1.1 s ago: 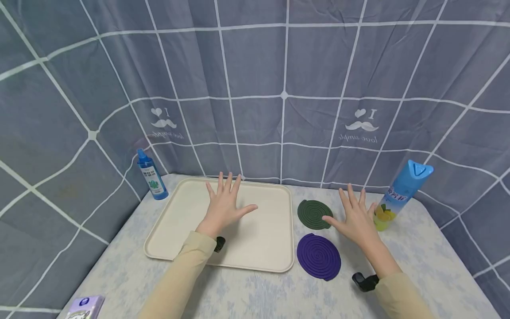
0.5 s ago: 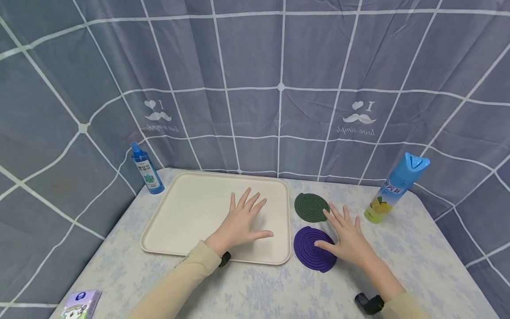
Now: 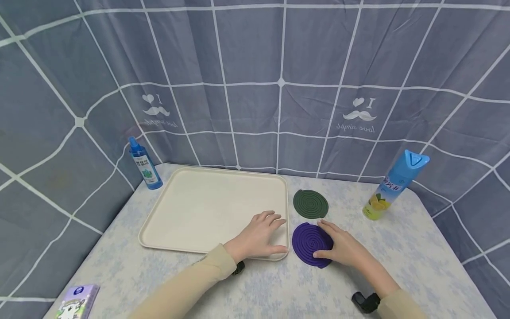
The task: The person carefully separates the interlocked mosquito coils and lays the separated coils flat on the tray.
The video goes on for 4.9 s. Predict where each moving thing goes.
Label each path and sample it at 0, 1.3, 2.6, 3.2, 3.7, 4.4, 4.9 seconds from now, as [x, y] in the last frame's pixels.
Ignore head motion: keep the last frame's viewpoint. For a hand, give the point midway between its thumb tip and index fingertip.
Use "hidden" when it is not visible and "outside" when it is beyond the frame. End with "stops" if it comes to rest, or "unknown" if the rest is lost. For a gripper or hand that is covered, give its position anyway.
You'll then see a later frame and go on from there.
purple mosquito coil: [312, 245] [314, 246] [312, 242] [294, 220] [277, 212] [276, 222] [270, 215]
purple mosquito coil: [312, 245] [314, 246] [312, 242] [294, 220] [277, 212] [276, 222] [271, 215]
left hand: [284, 235] [303, 238] [305, 229] [288, 218] [274, 206] [274, 213] [265, 205]
right hand: [313, 239] [316, 242] [313, 224] [304, 207] [292, 205] [290, 205] [289, 209]

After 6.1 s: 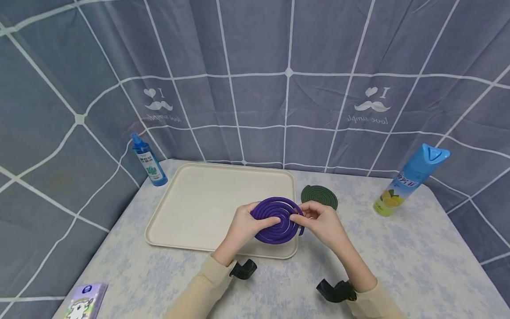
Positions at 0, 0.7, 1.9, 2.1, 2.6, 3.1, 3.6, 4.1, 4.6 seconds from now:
purple mosquito coil: [276, 221] [276, 212] [278, 224] [278, 225] [276, 217] [277, 220] [276, 214] [272, 209] [275, 215]
purple mosquito coil: [278, 221] [279, 212] [281, 225] [281, 226] [278, 217] [280, 220] [278, 214] [275, 209] [278, 215]
left hand: [274, 213] [271, 206] [276, 218] [276, 218] [272, 213] [274, 216] [270, 210] [266, 205] [271, 213]
right hand: [291, 216] [294, 213] [287, 212] [286, 211] [288, 206] [285, 209] [284, 207] [282, 214] [285, 217]

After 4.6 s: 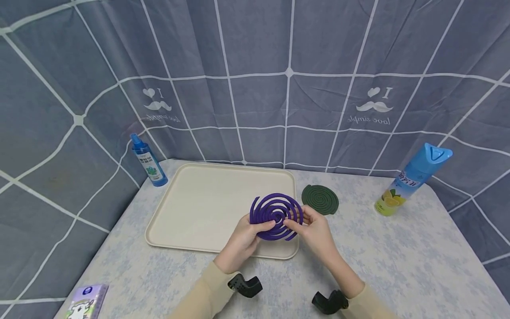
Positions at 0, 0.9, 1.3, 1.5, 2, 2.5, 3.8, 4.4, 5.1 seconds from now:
purple mosquito coil: [275, 217] [275, 234] [276, 236] [276, 237] [276, 237] [275, 232] [272, 216] [265, 214] [252, 214]
purple mosquito coil: [278, 217] [277, 233] [278, 235] [278, 236] [279, 236] [279, 230] [278, 214] [282, 210] [285, 207]
left hand: [271, 215] [265, 216] [268, 220] [269, 221] [269, 221] [264, 216] [255, 207] [248, 208] [230, 207]
right hand: [285, 219] [284, 231] [283, 231] [282, 231] [282, 231] [284, 226] [287, 212] [288, 210] [290, 208]

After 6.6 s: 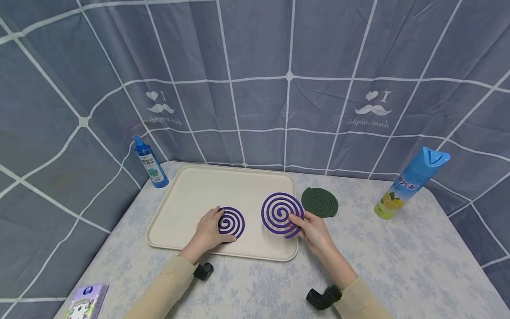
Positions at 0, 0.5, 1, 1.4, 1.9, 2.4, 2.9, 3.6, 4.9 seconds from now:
purple mosquito coil: [282, 214] [278, 222] [273, 233] [270, 233] [266, 232] [268, 230] [270, 217] stops
left hand: [225, 224] [223, 227] [222, 229] [222, 229] [222, 229] [223, 221] [263, 191] [306, 197] [307, 198]
right hand: [288, 214] [281, 221] [276, 227] [277, 226] [271, 236] [273, 230] [309, 198] [328, 201] [327, 197]

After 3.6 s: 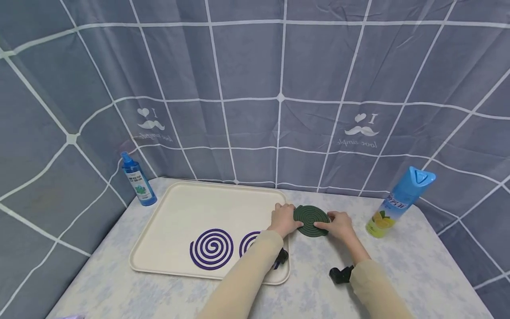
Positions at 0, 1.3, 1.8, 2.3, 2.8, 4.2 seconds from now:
interlocked green mosquito coils: [311, 221] [313, 219] [304, 212] [295, 218] [287, 232] [280, 244]
left hand: [297, 216] [299, 217] [293, 205] [290, 217] [286, 224] [281, 239]
right hand: [320, 220] [319, 216] [309, 207] [301, 215] [292, 230] [292, 235]

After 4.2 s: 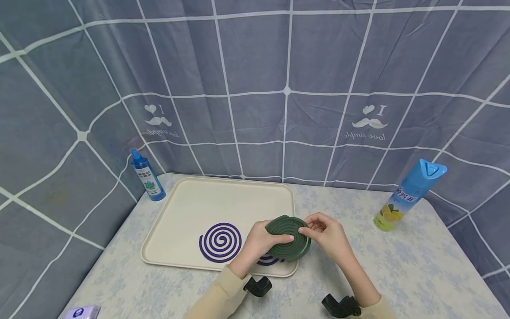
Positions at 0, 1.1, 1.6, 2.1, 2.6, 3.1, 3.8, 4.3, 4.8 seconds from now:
interlocked green mosquito coils: [288, 237] [286, 232] [289, 239] [287, 239] [280, 227] [283, 232] [280, 228] [274, 222] [282, 233]
left hand: [288, 233] [285, 226] [288, 233] [286, 233] [277, 221] [282, 230] [279, 223] [272, 216] [277, 224]
right hand: [300, 228] [300, 223] [297, 224] [295, 227] [294, 228] [294, 225] [292, 222] [284, 232] [292, 229]

